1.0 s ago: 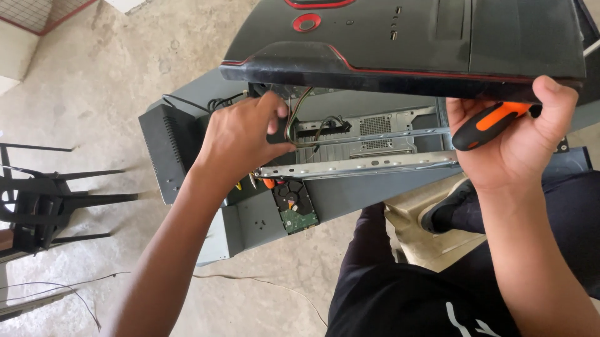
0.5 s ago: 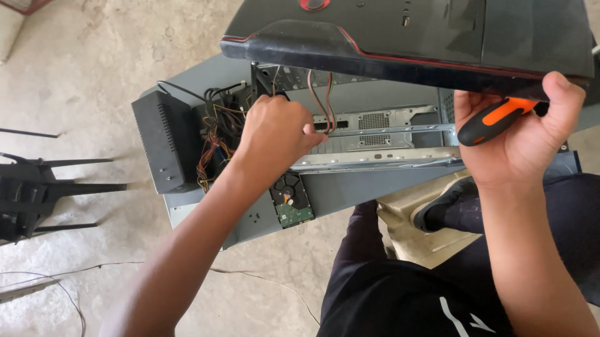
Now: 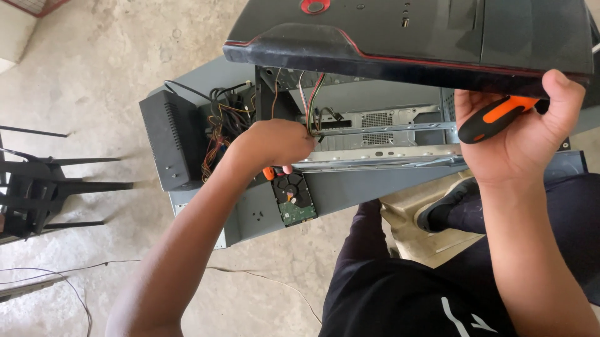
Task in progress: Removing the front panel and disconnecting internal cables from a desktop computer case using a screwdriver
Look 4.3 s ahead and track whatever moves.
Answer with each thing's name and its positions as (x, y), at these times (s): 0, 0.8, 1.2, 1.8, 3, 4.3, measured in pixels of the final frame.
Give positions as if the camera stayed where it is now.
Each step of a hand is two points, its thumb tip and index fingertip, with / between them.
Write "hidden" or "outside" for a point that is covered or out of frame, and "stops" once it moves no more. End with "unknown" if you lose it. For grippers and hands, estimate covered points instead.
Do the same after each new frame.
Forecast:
black front panel with red trim: (410, 42) (408, 43) (405, 45) (409, 48) (402, 47) (324, 27)
orange and black screwdriver: (497, 117) (498, 116) (499, 116) (498, 117) (498, 116) (511, 121)
bundle of multicolored front panel wires: (309, 117) (281, 111) (276, 109) (281, 107) (300, 103) (289, 108)
left hand: (299, 141)/(296, 164) (276, 125)/(267, 145) (269, 122)/(255, 143) (272, 134)/(295, 128) (311, 135)/(318, 125) (283, 33)/(291, 32)
right hand: (547, 73)/(523, 52) (550, 71)/(525, 59) (551, 73)/(524, 55) (554, 70)/(522, 64) (549, 72)/(520, 57) (543, 78)/(501, 115)

